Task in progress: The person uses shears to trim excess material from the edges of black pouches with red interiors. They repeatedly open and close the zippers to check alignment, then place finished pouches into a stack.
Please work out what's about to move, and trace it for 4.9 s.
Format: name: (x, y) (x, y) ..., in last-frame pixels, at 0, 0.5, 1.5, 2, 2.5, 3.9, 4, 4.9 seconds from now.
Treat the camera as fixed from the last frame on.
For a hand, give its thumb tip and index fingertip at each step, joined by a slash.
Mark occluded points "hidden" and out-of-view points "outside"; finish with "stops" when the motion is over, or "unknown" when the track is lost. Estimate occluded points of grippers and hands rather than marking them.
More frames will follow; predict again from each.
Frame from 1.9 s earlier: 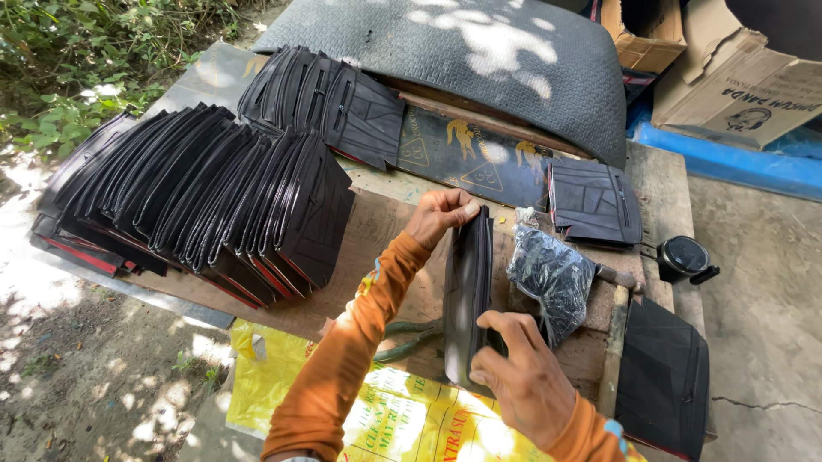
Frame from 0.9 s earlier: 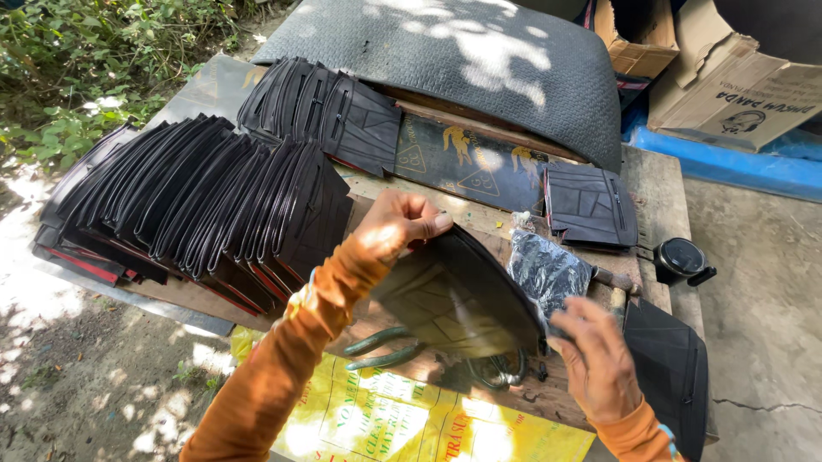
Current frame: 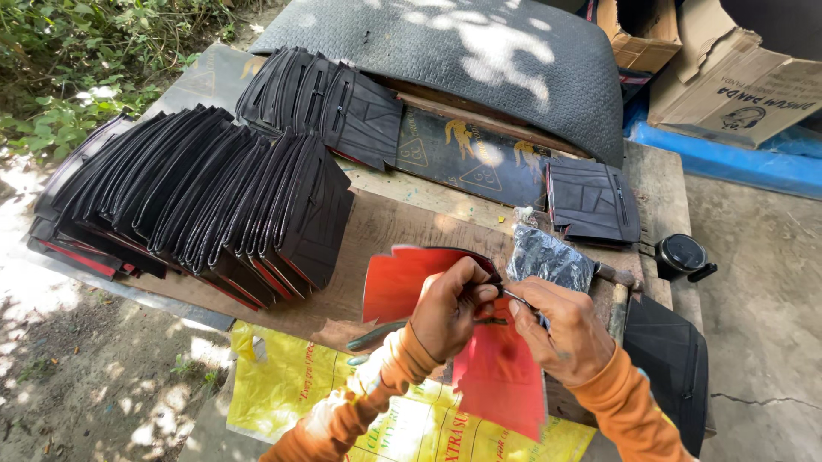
black zippered pouch with red lining: (470, 321) (476, 332) (468, 341) (467, 339) (468, 335) (456, 297) (456, 296) (452, 291)
left hand: (494, 284)/(487, 289) (495, 297)/(489, 304) (504, 318)/(499, 323) (501, 306)/(493, 307) (500, 306)/(490, 305) (491, 299)/(494, 284) (483, 302)/(494, 289) (404, 270)/(419, 255)
right hand: (516, 306)/(508, 287) (514, 314)/(508, 304) (512, 307)/(503, 300) (506, 286)/(509, 289) (511, 277)/(509, 280) (502, 297)/(502, 277) (502, 294)/(502, 275) (488, 274)/(491, 258)

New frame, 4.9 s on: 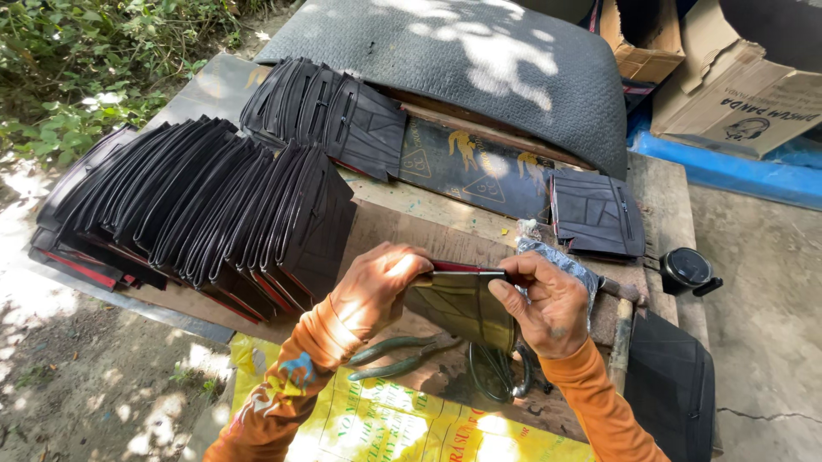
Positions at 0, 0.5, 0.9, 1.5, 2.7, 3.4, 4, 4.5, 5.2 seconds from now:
black zippered pouch with red lining: (462, 304) (466, 302) (465, 303) (468, 307) (474, 318) (467, 318) (471, 314) (466, 316) (468, 321)
left hand: (415, 282)/(431, 267) (405, 290)/(430, 273) (408, 288)/(432, 275) (436, 299)/(448, 281) (476, 314)/(475, 305) (462, 321)/(469, 301) (459, 313)/(463, 291) (452, 305)/(461, 295) (462, 309)/(468, 300)
right hand: (499, 287)/(502, 271) (503, 298)/(505, 280) (502, 299)/(504, 283) (496, 305)/(500, 290) (495, 313)/(499, 296) (485, 312)/(490, 298) (497, 306)/(498, 295) (495, 307)/(498, 297) (490, 311)/(489, 302)

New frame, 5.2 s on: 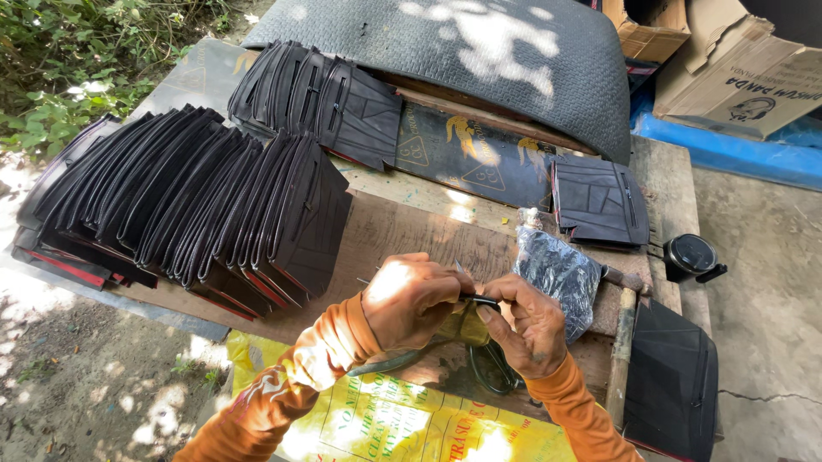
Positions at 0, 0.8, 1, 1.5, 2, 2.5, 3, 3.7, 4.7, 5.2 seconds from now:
black zippered pouch with red lining: (462, 321) (434, 324) (443, 347) (491, 269) (575, 223) (578, 230) (561, 232) (535, 242) (562, 228) (603, 188)
green-handled pliers: (398, 359) hidden hidden hidden (424, 344) (442, 357) (477, 373) (471, 368) (459, 393) (411, 317)
left hand: (455, 310)/(461, 301) (473, 373)/(468, 361) (473, 419)/(486, 398) (457, 386)/(457, 375) (421, 366)/(409, 327) (438, 420)/(414, 406) (463, 425)/(468, 394) (459, 421)/(443, 390) (424, 405)/(421, 380) (388, 357)/(385, 320)
right hand: (485, 310)/(483, 300) (540, 307)/(504, 332) (523, 329)/(459, 355) (497, 321)/(497, 307) (534, 305)/(535, 296) (553, 299)/(544, 293) (530, 309)/(521, 303) (517, 315)/(529, 312) (565, 289)/(577, 295) (622, 217)/(630, 199)

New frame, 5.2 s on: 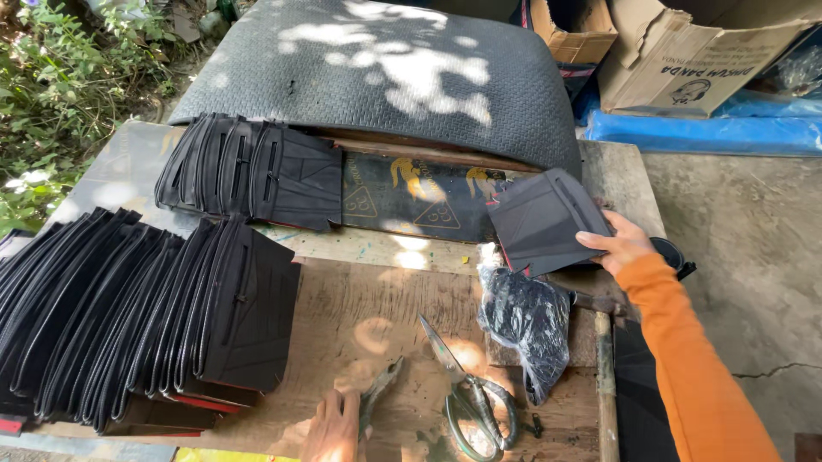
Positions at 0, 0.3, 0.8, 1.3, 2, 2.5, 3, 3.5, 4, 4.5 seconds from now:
black zippered pouch with red lining: (254, 305) (254, 305) (254, 305) (254, 305) (275, 290) (362, 400) (362, 403) (403, 458) stops
green-handled pliers: (376, 391) (380, 385) (282, 435) stops
large metal shears with dark handles: (469, 386) (469, 386) (469, 386) (469, 386) (460, 390) (506, 392) (498, 417) (483, 413) (486, 409) (489, 408)
left hand: (368, 428)/(359, 387) (370, 425)/(363, 384) (366, 398)/(341, 349) (318, 352)/(296, 314) (240, 316)/(240, 309) (328, 395)/(308, 343) (361, 356)/(365, 349) (382, 405)/(394, 385) (393, 407)/(403, 386) (396, 409)/(407, 390)
right hand: (582, 235)/(588, 213) (577, 237)/(596, 216) (593, 241)/(604, 223) (519, 445)/(522, 439) (487, 438)/(488, 419) (518, 432)/(511, 398) (504, 450)/(521, 416) (502, 432)/(518, 400) (504, 418)/(517, 393) (507, 423)/(516, 398)

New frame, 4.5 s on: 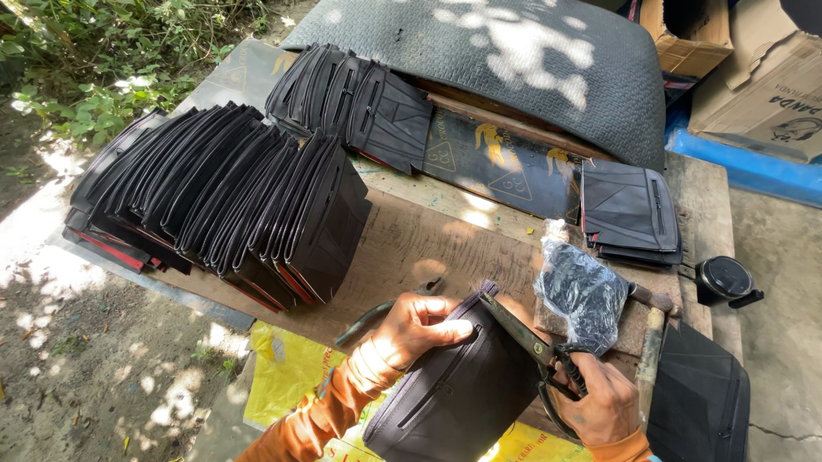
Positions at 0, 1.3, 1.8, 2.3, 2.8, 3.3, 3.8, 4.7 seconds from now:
black zippered pouch with red lining: (456, 385) (409, 303) (410, 304) (411, 305) (411, 305) (412, 318) (415, 314) (416, 305)
large metal shears with dark handles: (545, 355) (545, 374) (547, 368) (546, 364) (546, 362) (578, 363) (578, 399) (537, 427)
left hand: (466, 331)/(475, 320) (470, 327)/(468, 321) (471, 331)/(469, 324) (478, 331)/(471, 325) (479, 329)/(476, 311) (476, 341)/(475, 326) (461, 323)/(495, 297) (470, 324)/(478, 312)
right hand: (552, 378)/(566, 358) (553, 410)/(581, 386) (552, 402)/(583, 386) (555, 397)/(586, 378) (560, 401)/(584, 381) (573, 388)/(583, 391) (559, 427)/(560, 429) (521, 456)/(543, 446)

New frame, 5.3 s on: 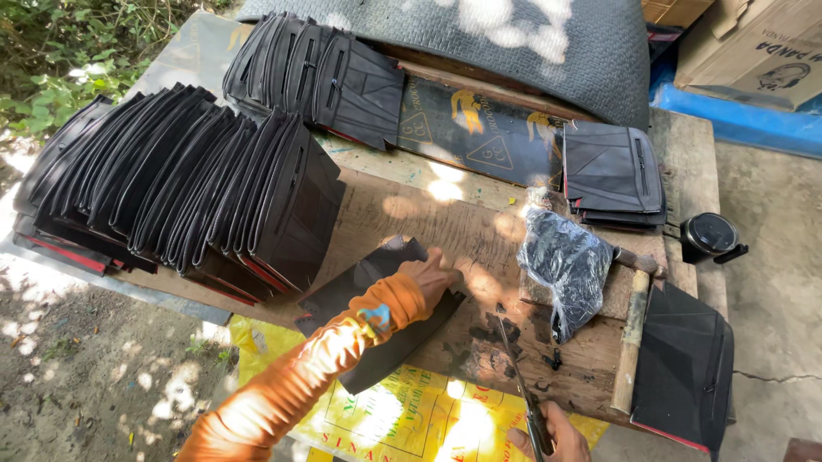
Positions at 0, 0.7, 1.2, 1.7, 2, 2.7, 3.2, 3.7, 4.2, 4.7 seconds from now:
large metal shears with dark handles: (528, 402) (487, 401) (480, 385) (482, 385) (517, 388) (523, 358) (506, 370) stops
left hand: (427, 300)/(449, 282) (427, 303)/(437, 290) (425, 305)/(438, 290) (428, 304)/(438, 292) (416, 325)/(418, 314) (407, 365)/(427, 313) (403, 365)/(423, 321) (408, 365)/(421, 323) (405, 367)/(420, 321) (406, 372)/(421, 323)
right hand: (512, 429)/(533, 417) (479, 423)/(481, 437) (476, 399)/(474, 425) (470, 412)/(492, 436) (499, 405)/(514, 412) (532, 392)/(559, 369) (521, 400)/(540, 372) (519, 403)/(540, 381) (518, 400)/(537, 372) (518, 400)/(542, 374)

